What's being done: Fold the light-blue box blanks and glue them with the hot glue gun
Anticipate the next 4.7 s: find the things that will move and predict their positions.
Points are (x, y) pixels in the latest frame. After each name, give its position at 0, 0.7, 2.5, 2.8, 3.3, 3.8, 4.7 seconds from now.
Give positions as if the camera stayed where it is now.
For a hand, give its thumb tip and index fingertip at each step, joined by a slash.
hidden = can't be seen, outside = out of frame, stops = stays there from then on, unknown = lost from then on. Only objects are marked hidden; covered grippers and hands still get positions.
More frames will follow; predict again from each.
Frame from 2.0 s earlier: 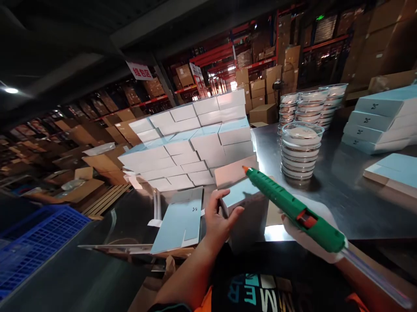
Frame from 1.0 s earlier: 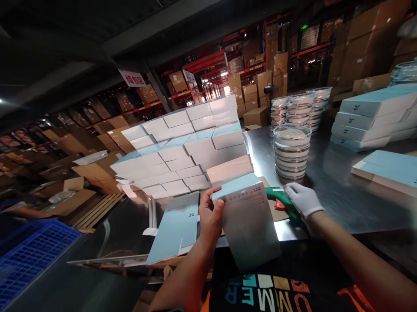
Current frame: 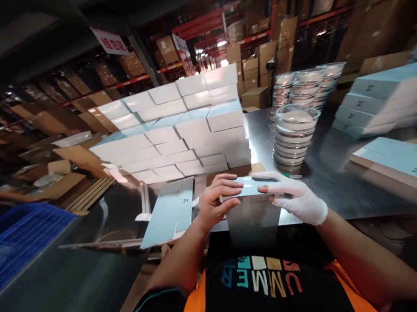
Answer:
green hot glue gun: hidden (279, 183) (274, 182) (283, 171) (267, 198) (273, 192) (281, 183)
light-blue cardboard box: (251, 206) (220, 170) (239, 205) (227, 202) (240, 204) (236, 204) (234, 200)
left hand: (239, 203)/(241, 193) (204, 193)/(189, 178) (234, 209)/(224, 195) (223, 198)/(219, 188) (242, 199)/(233, 189) (231, 193)/(224, 186) (233, 200)/(223, 190)
right hand: (269, 199)/(256, 191) (313, 120)/(311, 122) (273, 189)/(278, 184) (284, 190)/(287, 178) (264, 205)/(265, 209) unknown

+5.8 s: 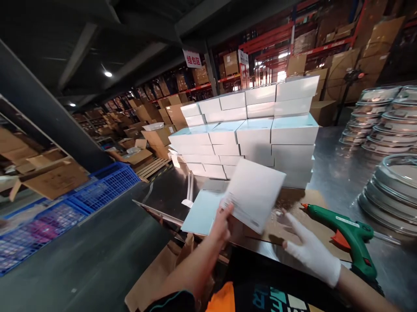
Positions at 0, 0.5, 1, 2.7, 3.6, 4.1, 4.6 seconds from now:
light-blue cardboard box: (254, 194) (171, 125) (179, 128) (197, 132) stops
light-blue cardboard box: (203, 212) (203, 212) (203, 212) (305, 233) (281, 232) (296, 240) (295, 236)
left hand: (232, 201)/(231, 198) (154, 122)/(161, 127) (168, 131)/(170, 138) (297, 240)/(261, 190) (264, 214)/(259, 198) (298, 222)/(284, 202) (297, 223)/(283, 203)
right hand: (281, 238)/(278, 213) (292, 263)/(282, 246) (292, 263)/(283, 244) (382, 258)/(330, 208) (347, 246)/(347, 234) unknown

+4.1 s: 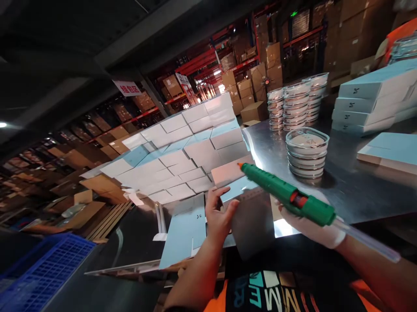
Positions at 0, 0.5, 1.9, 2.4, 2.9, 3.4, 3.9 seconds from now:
light-blue cardboard box: (246, 212) (245, 210) (248, 206) (241, 191) (249, 196) (268, 204) (252, 209)
lidded glass container: (307, 140) (307, 140) (307, 140) (303, 137) (314, 120) hidden hidden
left hand: (235, 198)/(229, 189) (236, 200)/(228, 190) (230, 204)/(223, 175) (228, 218)/(217, 197) (237, 217)/(225, 200) (257, 227)/(245, 207) (241, 216)/(237, 203)

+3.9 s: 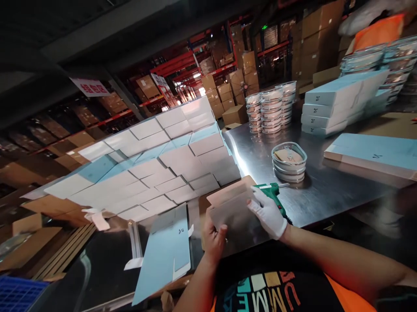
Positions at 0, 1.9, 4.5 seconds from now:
light-blue cardboard box: (236, 217) (223, 222) (202, 218)
left hand: (224, 226)/(221, 212) (219, 212)/(214, 201) (231, 228)/(224, 210)
right hand: (246, 204)/(240, 194) (267, 186)/(269, 194) (253, 185)/(251, 184)

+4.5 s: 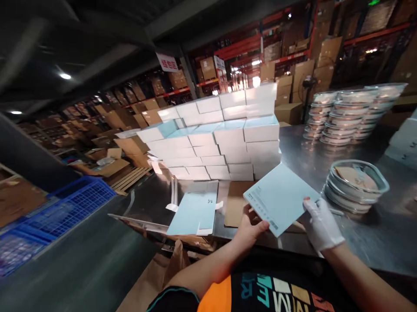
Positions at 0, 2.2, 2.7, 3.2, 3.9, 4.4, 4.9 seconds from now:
green hot glue gun: hidden (376, 226) (376, 226) (376, 226) (309, 211) (345, 228) (336, 198)
light-blue cardboard box: (281, 198) (155, 138) stops
light-blue cardboard box: (195, 209) (248, 219) (283, 214) (271, 213) (251, 212) (270, 215) (271, 214)
left hand: (269, 223)/(259, 204) (223, 208)/(228, 206) (275, 219)/(237, 182) (262, 220)/(244, 198) (233, 206)/(228, 194) (264, 204)/(254, 190) (266, 208)/(256, 193)
right hand: (304, 194)/(298, 192) (281, 205)/(266, 189) (328, 223)/(294, 185) (295, 205)/(277, 188) (307, 226)/(314, 213) (309, 226)/(314, 228) (314, 204)/(311, 209)

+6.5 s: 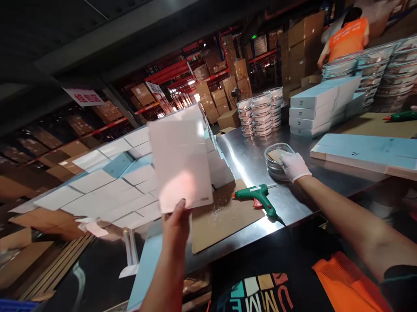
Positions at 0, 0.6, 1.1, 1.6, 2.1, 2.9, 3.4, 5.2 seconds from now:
green hot glue gun: (257, 195) (257, 195) (257, 195) (257, 195) (250, 193) (248, 209) hidden (247, 193)
light-blue cardboard box: (181, 165) (260, 153) (230, 211) (230, 213) (226, 215) (223, 214) (221, 214) (229, 225)
lidded glass container: (278, 156) (286, 162) (254, 191) (225, 203) hidden hidden hidden hidden
left hand: (182, 197)/(167, 185) (250, 180)/(257, 174) (229, 227)/(214, 208) (228, 228)/(211, 208) (219, 226)/(211, 212) (219, 215)/(209, 207) (213, 214)/(205, 206) (226, 242)/(231, 225)
right hand: (274, 158)/(283, 161) (284, 162)/(282, 164) (254, 171)/(259, 172) (237, 209)/(237, 190) (244, 191)/(244, 182) (244, 214)/(244, 213) unknown

